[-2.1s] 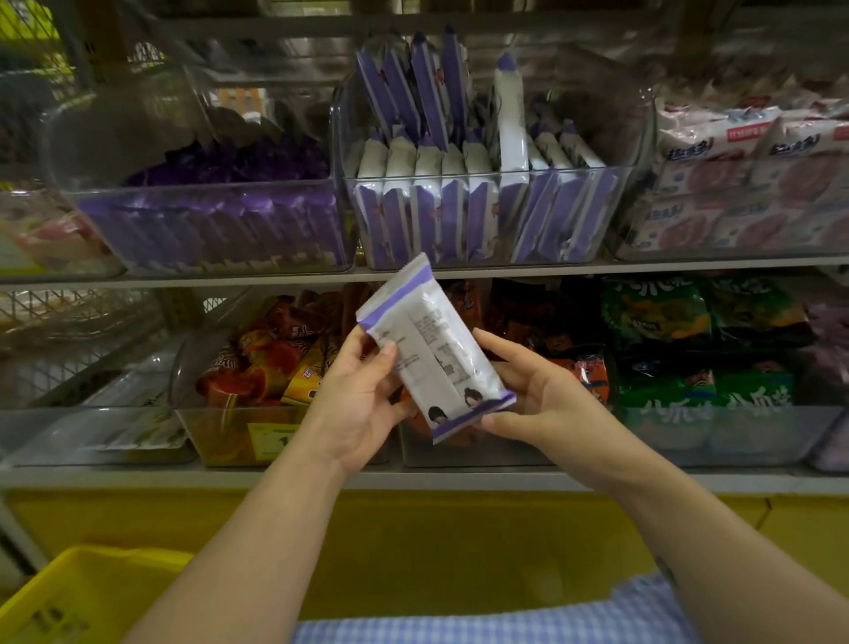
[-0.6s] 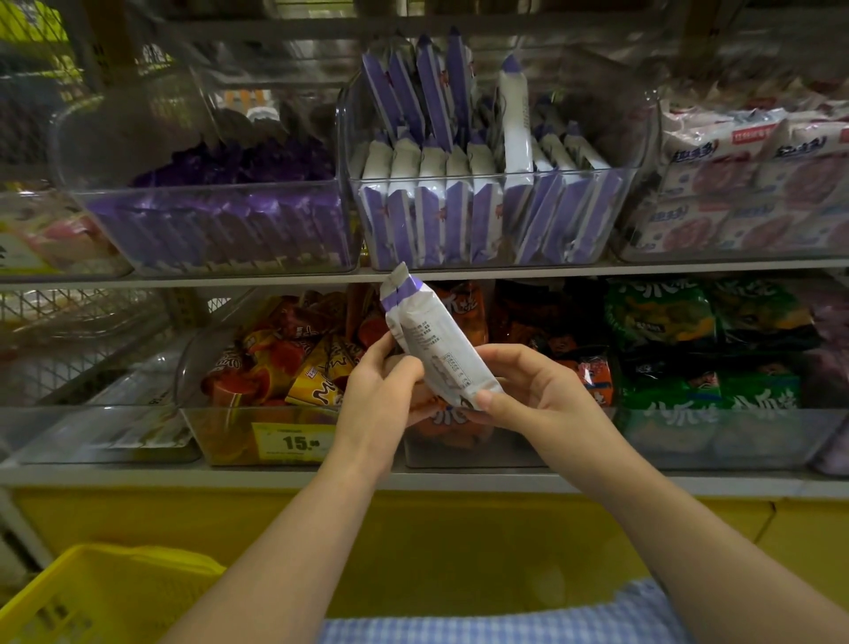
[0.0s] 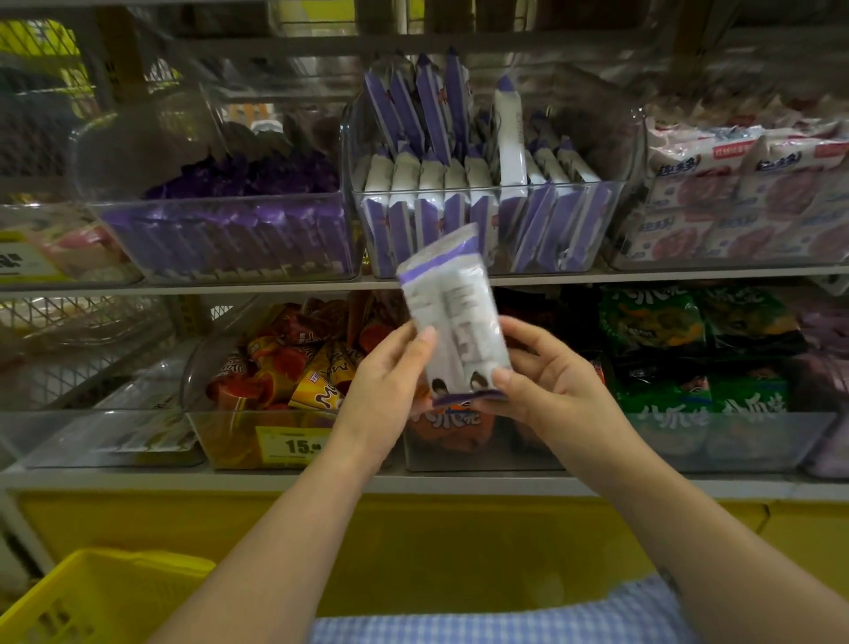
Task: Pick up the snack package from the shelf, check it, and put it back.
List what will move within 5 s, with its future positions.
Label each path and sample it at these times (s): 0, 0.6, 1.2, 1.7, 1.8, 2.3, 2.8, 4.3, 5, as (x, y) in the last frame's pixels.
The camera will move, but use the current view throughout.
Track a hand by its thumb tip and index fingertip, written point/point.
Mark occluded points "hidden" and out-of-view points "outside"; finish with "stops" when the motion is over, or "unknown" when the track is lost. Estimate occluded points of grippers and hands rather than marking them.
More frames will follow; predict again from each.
white and purple seaweed roll packet: (455, 316) (535, 223) (674, 21) (617, 42) (602, 55) (515, 145) (505, 185) (508, 212) (508, 212)
white and purple seaweed roll packet: (533, 212) (533, 212) (533, 212) (533, 212) (533, 212) (533, 212) (533, 212) (529, 149) outside
white and purple seaweed roll packet: (509, 149) (509, 149) (504, 121) (483, 132) (488, 117) (492, 89) (489, 93) (483, 105) (483, 105)
left hand: (438, 331)/(448, 310) (554, 231)/(536, 161) (537, 174)/(532, 167) (495, 164)/(508, 106) (486, 133)/(507, 98) (467, 93)/(495, 58) (485, 103)/(495, 82) (522, 178)/(522, 188) (517, 102)/(511, 167)
right hand: (486, 371)/(484, 317) (496, 298)/(501, 145) (689, 9)/outside (633, 18)/(615, 10) (619, 22)/(599, 22) (481, 142)/(511, 116) (487, 176)/(511, 175) (532, 195)/(532, 195) outside

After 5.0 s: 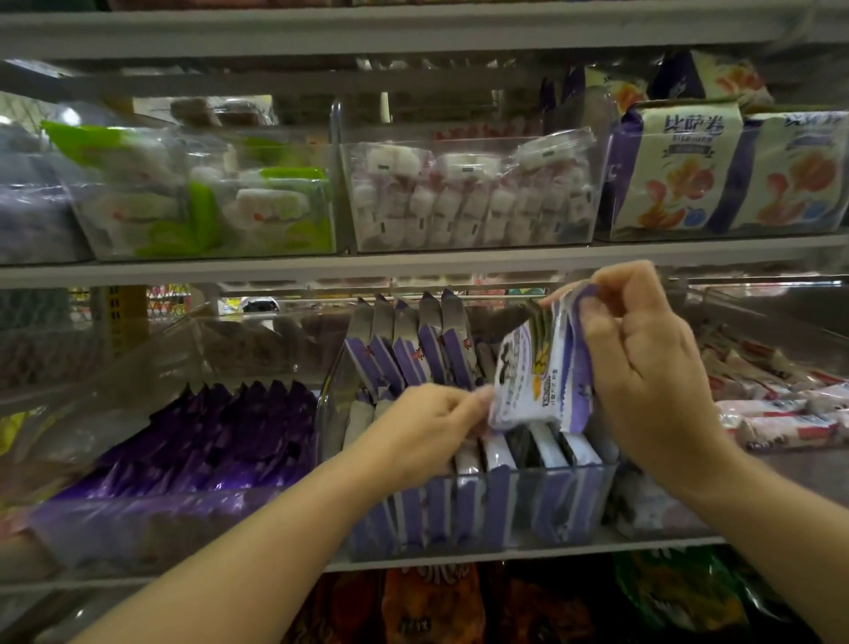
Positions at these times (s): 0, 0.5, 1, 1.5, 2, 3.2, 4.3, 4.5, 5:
white and purple seaweed roll packet: (544, 365) (415, 601) outside outside outside outside outside outside outside
left hand: (495, 385)/(495, 433) (418, 494)/(385, 413) (413, 641)/(423, 617) outside (366, 634)/(397, 637) outside/(423, 622) outside outside outside/(355, 607)
right hand: (587, 295)/(582, 308) (514, 522)/(471, 519) (468, 638)/(439, 627) (461, 643)/outside outside outside outside outside outside

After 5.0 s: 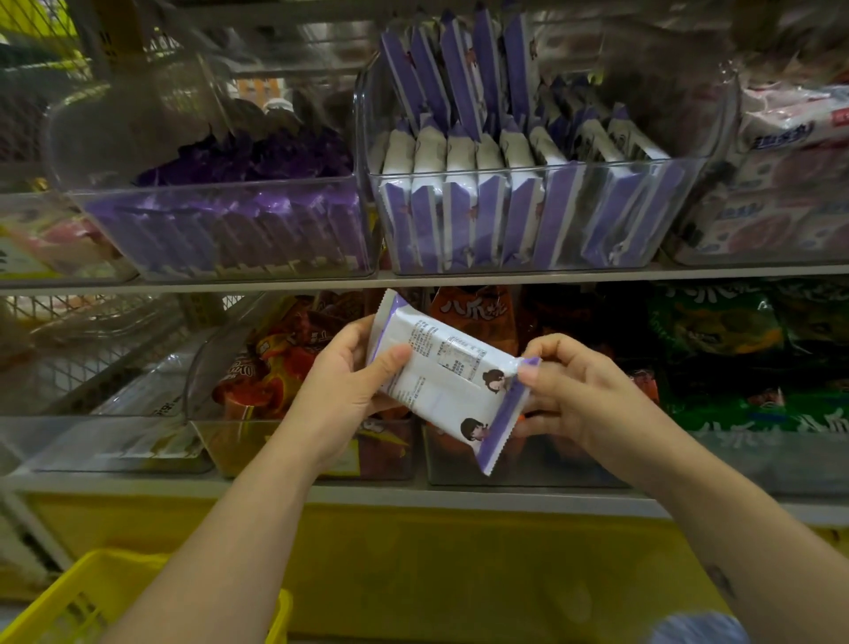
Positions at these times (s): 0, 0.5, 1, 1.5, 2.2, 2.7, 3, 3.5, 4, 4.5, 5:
white and purple seaweed roll packet: (448, 378) (483, 381) (492, 364) (490, 360) (555, 251) (605, 0) (603, 59) (591, 163) (585, 183) stops
white and purple seaweed roll packet: (613, 193) (613, 193) (613, 193) (613, 193) (613, 193) (613, 193) (613, 193) (613, 193) (613, 193) (622, 130) outside
left hand: (405, 346)/(402, 313) (452, 340)/(428, 305) (506, 408)/(427, 306) (462, 364)/(457, 336) (523, 305)/(505, 182) outside/(576, 12) (608, 39)/(590, 44) (604, 151)/(586, 136) (577, 149)/(580, 158) (580, 149)/(585, 156) (564, 56)/(550, 24)
right hand: (510, 362)/(507, 367) (505, 359)/(464, 355) (496, 364)/(478, 334) (501, 366)/(480, 338) (592, 237)/(616, 151) (650, 145)/(621, 146) (644, 155)/(601, 170) (634, 193)/(598, 186) (594, 118)/(582, 125) (596, 77)/(584, 90) outside

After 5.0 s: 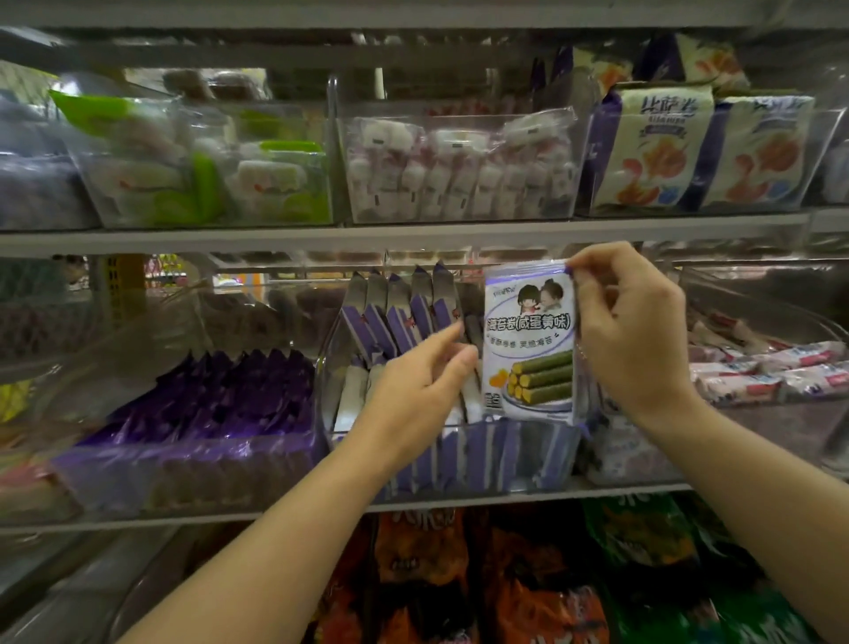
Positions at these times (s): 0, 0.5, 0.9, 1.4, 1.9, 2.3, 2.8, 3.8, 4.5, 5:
white and purple seaweed roll packet: (529, 343) (426, 576) outside (409, 633) (409, 632) (403, 620) (431, 625) outside (394, 635) (378, 610)
left hand: (471, 350)/(462, 317) (426, 511)/(423, 466) (410, 573)/(418, 549) (385, 560)/(405, 552) (384, 563)/(409, 555) (363, 542)/(395, 538) (408, 621)/(438, 598) (416, 619)/(426, 579) (368, 618)/(368, 572) (333, 595)/(334, 557)
right hand: (579, 270)/(566, 265) (481, 473)/(467, 453) (444, 573)/(431, 563) (430, 574)/(419, 575) (437, 566)/(417, 556) (425, 608)/(405, 597) (449, 593)/(419, 600) (424, 618)/(428, 601) outside/(431, 563) (456, 593)/(455, 598)

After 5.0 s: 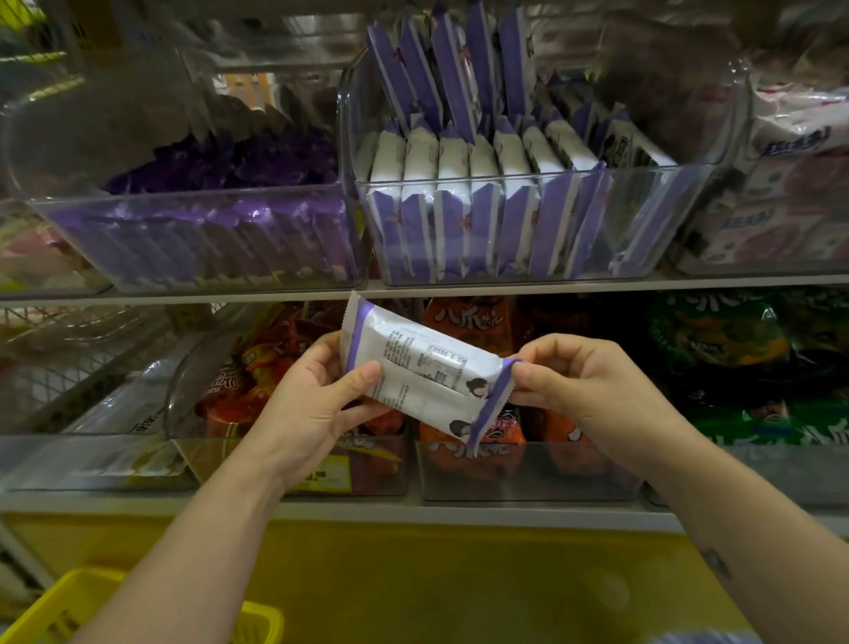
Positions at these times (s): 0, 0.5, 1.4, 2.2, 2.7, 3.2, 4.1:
white and purple seaweed roll packet: (427, 372) (440, 379) (465, 373) (466, 370) (528, 309) (643, 43) (633, 133)
left hand: (376, 367)/(375, 336) (392, 350)/(386, 333) (485, 421)/(425, 314) (433, 363)/(411, 333) (534, 404)/(443, 219) outside (655, 142)/(647, 113)
right hand: (510, 369)/(508, 374) (520, 350)/(506, 360) (475, 384)/(463, 356) (487, 394)/(459, 358) (575, 295)/(566, 217) (662, 59)/(615, 83) (653, 165)/(639, 180)

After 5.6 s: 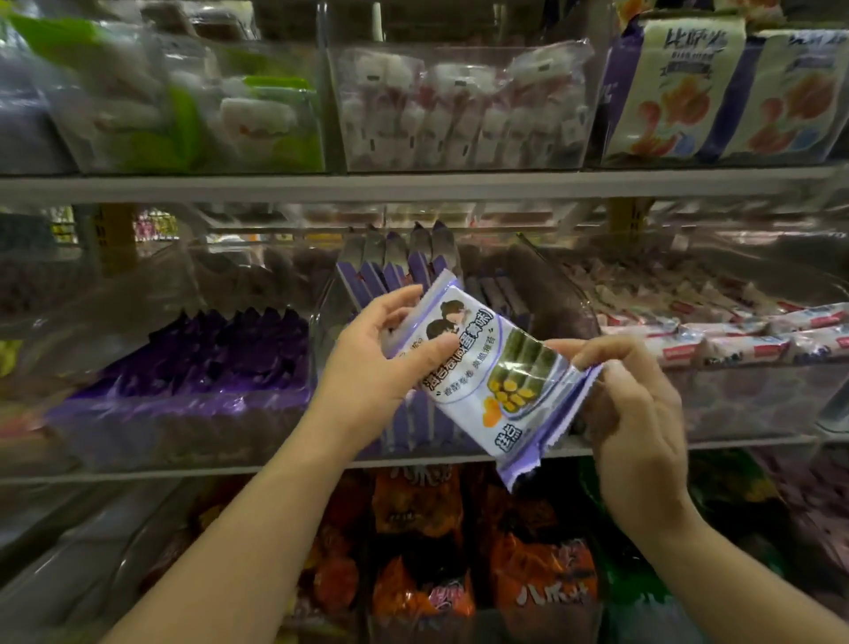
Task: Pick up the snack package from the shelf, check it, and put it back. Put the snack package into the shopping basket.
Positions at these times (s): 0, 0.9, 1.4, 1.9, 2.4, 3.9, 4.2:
white and purple seaweed roll packet: (494, 378) (406, 591) (427, 617) (440, 612) (404, 615) outside outside
left hand: (463, 341)/(429, 289) (391, 524)/(396, 510) (398, 527)/(407, 540) (398, 636)/(384, 595) (337, 620)/(337, 641) outside outside
right hand: (603, 359)/(569, 368) (425, 518)/(407, 517) (444, 526)/(423, 535) (465, 503)/(441, 527) (458, 509)/(433, 532) outside outside

